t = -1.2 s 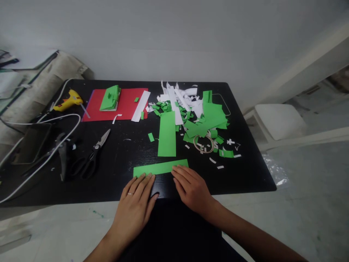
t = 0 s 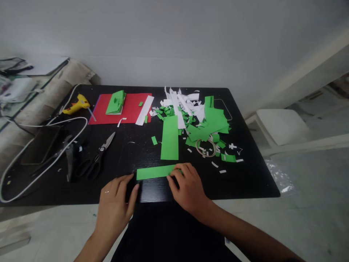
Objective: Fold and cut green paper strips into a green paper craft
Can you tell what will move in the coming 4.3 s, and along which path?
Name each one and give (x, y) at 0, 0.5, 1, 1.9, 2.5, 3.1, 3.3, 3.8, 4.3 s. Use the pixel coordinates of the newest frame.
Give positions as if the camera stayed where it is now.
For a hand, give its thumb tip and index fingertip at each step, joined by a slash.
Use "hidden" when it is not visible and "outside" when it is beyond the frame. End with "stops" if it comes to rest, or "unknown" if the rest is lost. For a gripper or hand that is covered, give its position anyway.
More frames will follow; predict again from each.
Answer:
left hand: (138, 186)/(137, 177) (150, 175)/(152, 175) (150, 175)/(153, 175) (151, 175)/(153, 175) (150, 175)/(152, 175) (150, 175)/(153, 175) (151, 175)/(153, 175) (170, 176)/(171, 178) (171, 174)/(170, 179)
right hand: (169, 176)/(169, 177) (159, 175)/(162, 179) (170, 173)/(172, 178) (184, 172)/(186, 177) (191, 172)/(193, 177) (194, 170)/(195, 175) (184, 174)/(178, 175) (182, 174)/(176, 175) (183, 173)/(179, 173)

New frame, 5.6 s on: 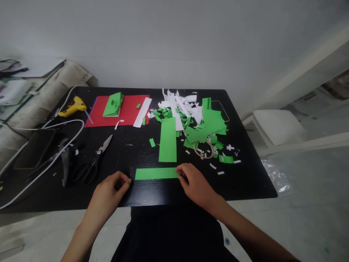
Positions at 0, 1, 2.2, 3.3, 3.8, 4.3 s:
left hand: (131, 181)/(128, 184) (144, 178)/(144, 173) (146, 177)/(147, 175) (147, 185)/(152, 181) (151, 182)/(159, 178) (148, 185)/(158, 180)
right hand: (182, 176)/(175, 175) (171, 179)/(159, 172) (169, 176)/(161, 171) (178, 185)/(171, 182) (178, 177)/(170, 173) (183, 179)/(175, 178)

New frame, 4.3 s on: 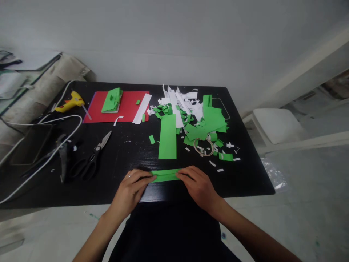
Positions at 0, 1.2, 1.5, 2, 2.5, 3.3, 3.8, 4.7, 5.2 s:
narrow folded green paper strip: (165, 175) (166, 177) (167, 178) (173, 193) (169, 184) (166, 188) (165, 191) (164, 192) (163, 202)
left hand: (147, 181)/(158, 177) (149, 185)/(155, 182) (150, 186)/(157, 183) (154, 194)/(160, 189) (147, 181)/(151, 165) (160, 164)/(157, 168) (158, 162)/(157, 163) (160, 164)/(158, 166) (166, 167)/(162, 171)
right hand: (183, 176)/(175, 175) (183, 183)/(179, 183) (181, 184)/(179, 183) (164, 202)/(159, 194) (169, 188)/(165, 180) (159, 187)/(161, 176) (157, 189)/(161, 182) (161, 181)/(161, 178) (164, 163)/(164, 166)

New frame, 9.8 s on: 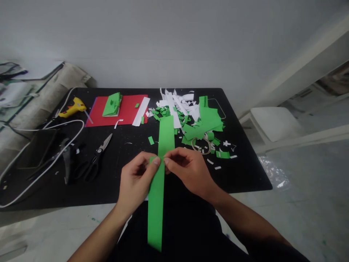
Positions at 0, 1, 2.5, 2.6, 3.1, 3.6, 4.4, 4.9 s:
narrow folded green paper strip: (156, 201) (162, 193) (158, 177) (157, 179) (157, 186) (154, 196) (153, 201) (155, 201)
left hand: (159, 159)/(159, 164) (164, 165)/(161, 172) (149, 162)/(149, 155) (154, 159)/(154, 158) (160, 162)/(158, 166) (160, 161)/(160, 166) stops
right hand: (160, 162)/(163, 161) (163, 156)/(167, 157) (155, 176)/(161, 170) (154, 178)/(159, 174) (160, 162)/(162, 157) (159, 163)/(162, 162) (159, 166)/(162, 164) (164, 162)/(164, 165)

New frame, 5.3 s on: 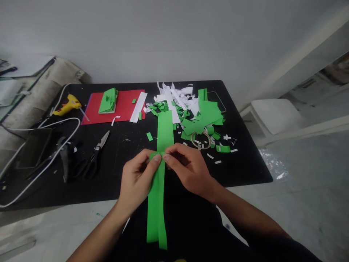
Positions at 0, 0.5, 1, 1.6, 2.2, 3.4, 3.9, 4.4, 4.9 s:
narrow folded green paper strip: (156, 197) (158, 197) (157, 196) (157, 198) (160, 197) (160, 193) (158, 194) (158, 193) (158, 187)

